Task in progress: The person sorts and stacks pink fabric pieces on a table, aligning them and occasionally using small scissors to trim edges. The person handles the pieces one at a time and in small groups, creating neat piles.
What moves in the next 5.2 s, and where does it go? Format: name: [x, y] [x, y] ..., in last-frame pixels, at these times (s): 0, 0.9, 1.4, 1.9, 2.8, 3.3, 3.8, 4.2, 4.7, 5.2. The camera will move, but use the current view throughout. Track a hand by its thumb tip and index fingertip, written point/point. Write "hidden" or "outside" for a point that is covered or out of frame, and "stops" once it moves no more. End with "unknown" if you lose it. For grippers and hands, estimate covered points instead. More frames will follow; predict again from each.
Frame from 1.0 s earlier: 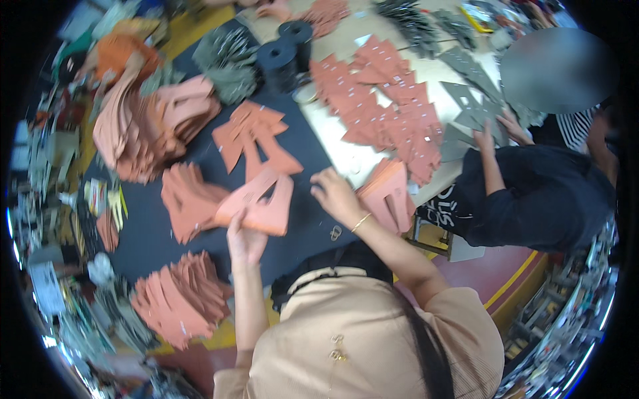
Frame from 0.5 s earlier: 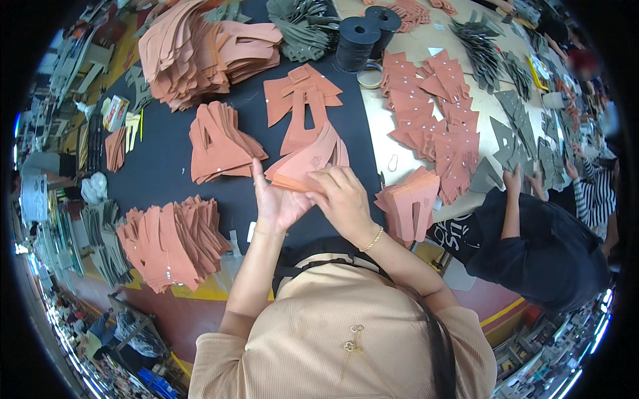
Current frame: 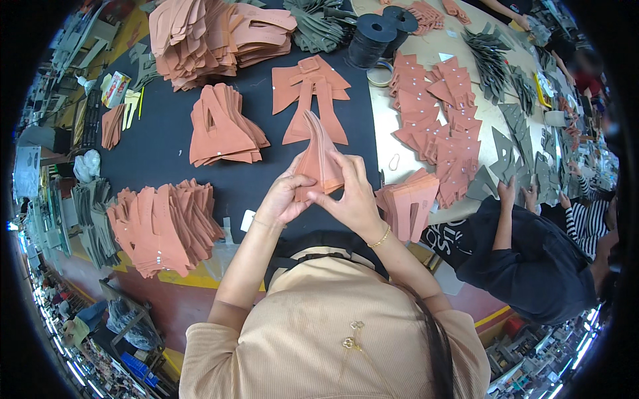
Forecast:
stack of pink fabric pieces: [319, 160] [315, 177] stops
left hand: [308, 180]/[316, 151] [291, 202]/[285, 198] [291, 199]/[289, 198] [297, 199]/[290, 197] [294, 189]/[289, 190] stops
right hand: [327, 182]/[336, 155] [346, 189]/[350, 177] [336, 190]/[343, 171] [332, 187]/[343, 173] [358, 148]/[365, 127] [357, 149]/[364, 135] [362, 130]/[370, 126] [358, 135]/[369, 126] [351, 136]/[367, 123] [353, 135]/[363, 126]

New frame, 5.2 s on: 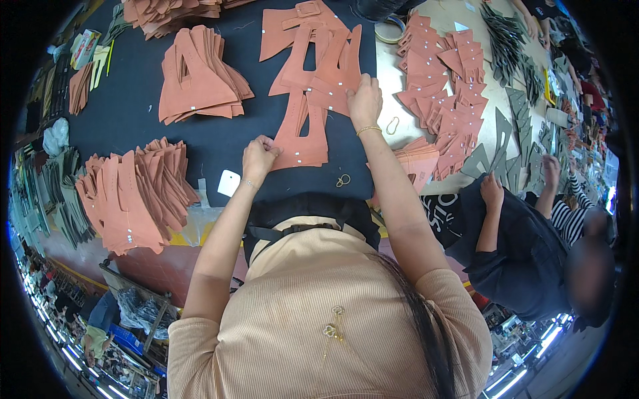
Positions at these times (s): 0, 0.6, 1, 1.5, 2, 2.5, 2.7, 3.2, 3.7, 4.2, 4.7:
stack of pink fabric pieces: [303, 139] [302, 140] [302, 138] [302, 135] [301, 139] [301, 156] [301, 154] [303, 163] [302, 163] [302, 162] [293, 154]
U-shaped pink fabric piece: hidden hidden hidden [302, 135] [299, 140] [299, 156] [299, 155] [274, 148] [269, 148] [266, 149] [244, 155]
left hand: [280, 150]/[271, 148] [280, 149]/[270, 148] [278, 143]/[270, 143] [279, 136]/[270, 137] [278, 140]/[269, 137] [278, 162]/[270, 161] [279, 162]/[270, 161] [255, 157]/[249, 162] [251, 158]/[243, 163] [248, 160]/[242, 164] [248, 164]/[243, 151]
right hand: [350, 91]/[363, 82] [355, 76]/[366, 68] [364, 77]/[377, 60] [327, 144]/[330, 140] [321, 150]/[329, 141] [328, 174]/[331, 165] [329, 177]/[333, 168] [328, 176]/[334, 169] [324, 173]/[333, 165] [320, 169]/[326, 160] [270, 154]/[272, 150]

